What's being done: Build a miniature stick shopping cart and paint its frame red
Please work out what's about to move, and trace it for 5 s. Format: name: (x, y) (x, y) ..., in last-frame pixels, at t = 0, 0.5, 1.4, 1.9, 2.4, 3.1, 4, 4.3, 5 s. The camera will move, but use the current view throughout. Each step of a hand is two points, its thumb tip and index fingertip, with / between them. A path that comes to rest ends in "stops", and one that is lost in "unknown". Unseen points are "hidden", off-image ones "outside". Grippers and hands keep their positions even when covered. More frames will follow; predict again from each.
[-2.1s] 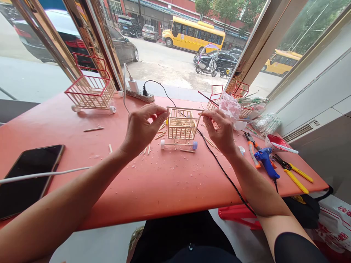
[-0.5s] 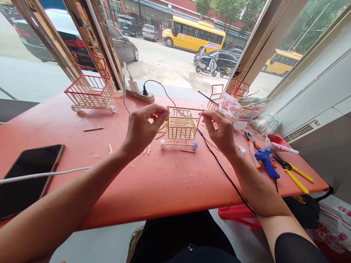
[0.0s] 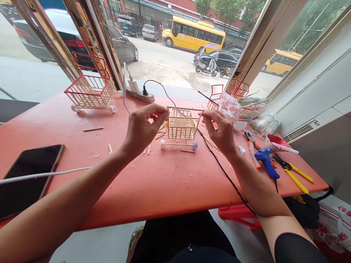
unpainted stick shopping cart: (182, 129) (182, 129) (182, 129) (182, 129) (182, 129) (181, 130) (182, 130) (182, 130) (188, 123)
left hand: (167, 114)/(169, 117) (168, 114)/(169, 118) (167, 114)/(169, 117) (167, 112)/(169, 115) (167, 112)/(169, 114) (160, 113)/(164, 115) (172, 122)/(170, 118) (174, 121)/(170, 118) (178, 117)/(179, 118)
right hand: (204, 117)/(199, 117) (203, 117)/(199, 117) (203, 117)/(199, 118) (203, 117)/(198, 118) (203, 117)/(198, 116) (204, 122)/(200, 123) (194, 135)/(195, 135) (194, 134)/(193, 133) (201, 124)/(203, 128)

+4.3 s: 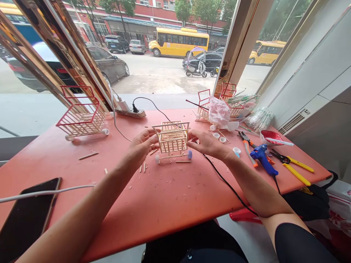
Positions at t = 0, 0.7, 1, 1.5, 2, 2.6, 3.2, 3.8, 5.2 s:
unpainted stick shopping cart: (173, 142) (177, 135) (176, 139) (171, 150) (172, 153) (173, 154) (177, 151) (179, 151) (180, 152)
left hand: (163, 135)/(160, 132) (165, 132)/(168, 132) (167, 148)/(169, 138) (184, 178)/(176, 157) (187, 181)/(179, 162) (164, 177)/(164, 167) (174, 162)/(176, 164) (178, 162)/(176, 167) (177, 165)/(180, 163)
right hand: (187, 143)/(185, 142) (191, 133)/(194, 136) (192, 130)/(194, 135) (186, 134)/(186, 138) (185, 138)/(183, 138) (186, 139)/(183, 138) (186, 138)/(186, 138) (186, 138)/(187, 137) (188, 136)/(185, 135)

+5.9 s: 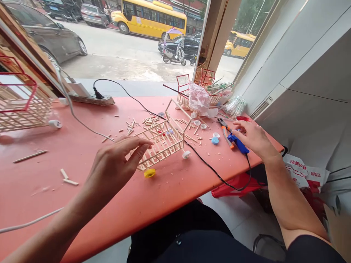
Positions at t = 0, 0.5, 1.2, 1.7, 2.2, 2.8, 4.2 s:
unpainted stick shopping cart: (161, 141) (162, 141) (158, 142) (157, 140) (156, 140) stops
blue hot glue gun: (236, 141) (237, 137) (241, 132) (204, 157) (193, 159) (191, 158) (189, 159)
left hand: (146, 145)/(151, 147) (150, 147)/(152, 150) (153, 152)/(154, 163) (150, 148)/(157, 153) stops
right hand: (231, 131)/(230, 124) (235, 143)/(239, 139) (243, 142)/(236, 146) (201, 167)/(199, 163) (190, 168)/(191, 165) (188, 167)/(191, 165) (186, 167)/(195, 168)

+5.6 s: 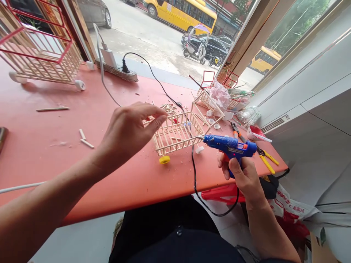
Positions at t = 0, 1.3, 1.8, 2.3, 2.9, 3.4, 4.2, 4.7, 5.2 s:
unpainted stick shopping cart: (178, 132) (180, 131) (184, 129) (185, 129) (184, 131) stops
blue hot glue gun: (231, 148) (226, 153) (223, 155) (215, 155) (212, 152) (210, 150) stops
left hand: (164, 117)/(167, 119) (165, 117)/(166, 121) (164, 117)/(171, 122) (166, 124)/(176, 124) (169, 126)/(178, 123) stops
right hand: (229, 157)/(225, 174) (221, 164)/(216, 169) (219, 164)/(218, 170) (210, 162)/(209, 166) (209, 161)/(214, 170) (207, 158)/(214, 170) (208, 155)/(223, 170) (205, 155)/(219, 170) (207, 155)/(217, 169)

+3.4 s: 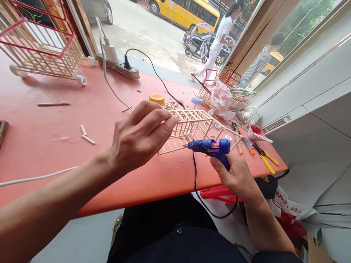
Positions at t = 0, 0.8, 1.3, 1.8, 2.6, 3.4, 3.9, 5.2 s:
unpainted stick shopping cart: (186, 129) (187, 129) (187, 129) (187, 130) (187, 128) (182, 124) (189, 132) (189, 136)
blue hot glue gun: (212, 148) (212, 146) (211, 146) (213, 146) (221, 146) (239, 130) (240, 122) (214, 118)
left hand: (171, 122)/(182, 122) (168, 123)/(184, 122) (169, 124)/(179, 122) (169, 124)/(182, 123) (170, 120)/(178, 122) (168, 120)/(166, 115) (175, 134)/(171, 131) (176, 121)/(173, 127)
right hand: (209, 156)/(215, 168) (209, 153)/(225, 169) (207, 154)/(220, 168) (209, 153)/(218, 168) (217, 154)/(226, 169) (237, 136)/(224, 146) (238, 127)/(224, 134) (210, 124)/(210, 126)

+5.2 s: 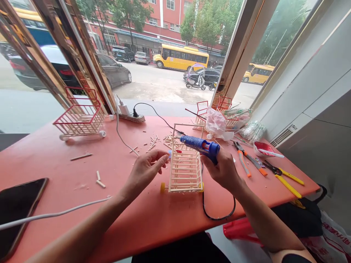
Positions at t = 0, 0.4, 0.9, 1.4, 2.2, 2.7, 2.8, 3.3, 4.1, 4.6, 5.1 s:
blue hot glue gun: (202, 147) (198, 147) (197, 147) (197, 146) (201, 145) (194, 129) (189, 129) (182, 126) stops
left hand: (170, 155)/(170, 160) (171, 158)/(170, 165) (171, 159)/(171, 164) (170, 158)/(170, 165) (169, 158)/(170, 166) (168, 160)/(171, 164) (168, 160)/(170, 164) (167, 160)/(169, 165) (167, 160)/(168, 164) (167, 159)/(172, 155) (168, 160)/(177, 158)
right hand: (198, 154)/(201, 155) (195, 154)/(197, 153) (194, 154)/(195, 154) (194, 154)/(196, 154) (199, 152)/(204, 157) (193, 140)/(202, 142) (190, 140)/(198, 141) (181, 138)/(190, 137) (177, 139)/(188, 138) stops

